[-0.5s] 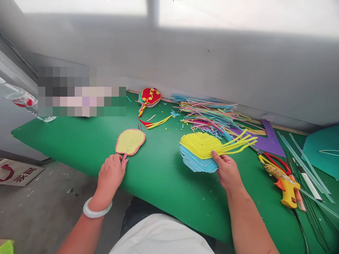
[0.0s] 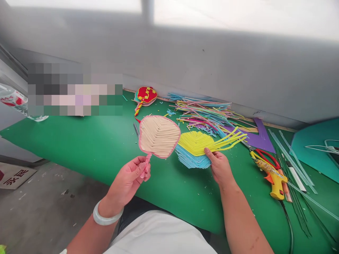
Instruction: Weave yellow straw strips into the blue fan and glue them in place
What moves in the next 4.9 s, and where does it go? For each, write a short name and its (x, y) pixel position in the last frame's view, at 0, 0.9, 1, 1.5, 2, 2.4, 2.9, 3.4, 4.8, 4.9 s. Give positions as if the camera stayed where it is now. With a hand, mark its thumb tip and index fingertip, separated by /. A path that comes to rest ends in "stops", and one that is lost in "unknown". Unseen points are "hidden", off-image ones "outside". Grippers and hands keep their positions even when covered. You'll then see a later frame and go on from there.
yellow and blue woven fan: (195, 148) (194, 148) (194, 148) (195, 147) (195, 148) (192, 149) (185, 155) (181, 155) (185, 157) (185, 157)
pink-rimmed woven fan: (158, 137) (164, 139) (163, 139) (155, 135) (134, 146) stops
left hand: (148, 162)/(148, 163) (162, 175)/(160, 172) (163, 175)/(160, 172) (154, 167)/(152, 163) (133, 167)/(128, 167) (164, 145)/(158, 136) (184, 146)/(176, 145) (172, 143)/(170, 141) (179, 159)/(183, 152) (179, 159)/(183, 153)
right hand: (203, 149)/(203, 149) (205, 148)/(202, 148) (205, 148)/(202, 148) (205, 148)/(202, 147) (206, 147)/(202, 148) (206, 151)/(199, 149) (219, 147)/(213, 157) (319, 212)/(317, 215) unknown

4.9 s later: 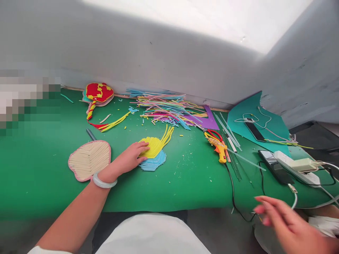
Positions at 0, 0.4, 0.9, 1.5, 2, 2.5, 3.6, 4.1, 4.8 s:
thin dark green wire: hidden (172, 177) (169, 175) (169, 175) (169, 175) (168, 175) (164, 172) (164, 172) (162, 170)
right hand: (264, 204)/(254, 201) (190, 203)/(190, 212) (185, 196)/(184, 205) (186, 192)/(186, 198) (185, 192)/(184, 198) (184, 192)/(183, 199) (173, 186)/(176, 195) (175, 187)/(176, 196) (171, 184)/(171, 191)

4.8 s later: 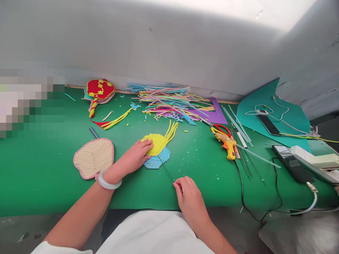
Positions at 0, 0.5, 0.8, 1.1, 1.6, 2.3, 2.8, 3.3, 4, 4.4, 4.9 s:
right hand: (176, 182)/(176, 189) (175, 181)/(176, 188) (175, 180)/(175, 186) (175, 180)/(175, 186) (175, 182)/(176, 189) (179, 185)/(178, 192) (173, 183)/(173, 192) (175, 187)/(175, 198) (170, 186)/(172, 197) (170, 184)/(171, 193) (170, 182)/(172, 192)

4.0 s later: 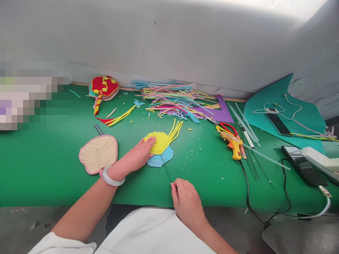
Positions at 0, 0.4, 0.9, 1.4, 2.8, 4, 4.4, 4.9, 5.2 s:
right hand: (173, 184)/(174, 195) (172, 182)/(173, 191) (172, 180)/(174, 190) (173, 175)/(174, 183) (175, 182)/(174, 190) (174, 176)/(174, 183) (172, 175)/(174, 183) (171, 177)/(175, 180) (209, 180)/(202, 181)

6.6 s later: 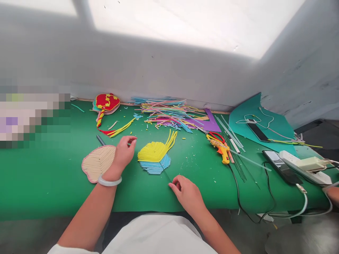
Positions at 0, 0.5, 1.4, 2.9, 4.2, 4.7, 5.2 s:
yellow and blue woven fan: (154, 157) (153, 155) (147, 164) (159, 153) (158, 150) stops
thin dark green wire: (164, 172) (164, 169) (159, 178) (161, 172) stops
short light blue strip: hidden hidden (171, 152) (198, 146) (200, 153) stops
left hand: (136, 141)/(136, 140) (144, 141)/(142, 146) (148, 149)/(143, 154) (152, 151)/(156, 143) (161, 165)/(160, 151) (162, 167)/(160, 151) (141, 146)/(139, 146)
right hand: (172, 182)/(174, 188) (172, 182)/(169, 183) (171, 189)/(169, 192) (198, 148)/(199, 153) (158, 163)/(158, 149) (152, 157)/(152, 145) (180, 140)/(179, 148)

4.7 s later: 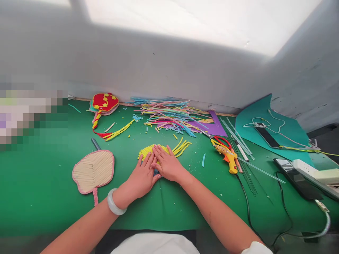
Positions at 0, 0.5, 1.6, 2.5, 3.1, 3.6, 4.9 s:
yellow and blue woven fan: (156, 157) (156, 157) (164, 146) (169, 135) (163, 131) (154, 127) (151, 122)
thin dark green wire: (160, 183) (160, 183) (176, 175) (181, 173) (184, 170) (168, 164) (163, 159)
left hand: (161, 176)/(160, 157) (139, 151)/(137, 151) (154, 145)/(148, 139) (175, 151)/(170, 144) (163, 142)/(157, 132) (152, 136)/(147, 126) (164, 142)/(159, 136)
right hand: (150, 165)/(151, 150) (182, 145)/(181, 154) (177, 149)/(170, 153) (170, 167)/(172, 146) (180, 150)/(170, 157) (167, 175)/(161, 173) (162, 171)/(159, 169)

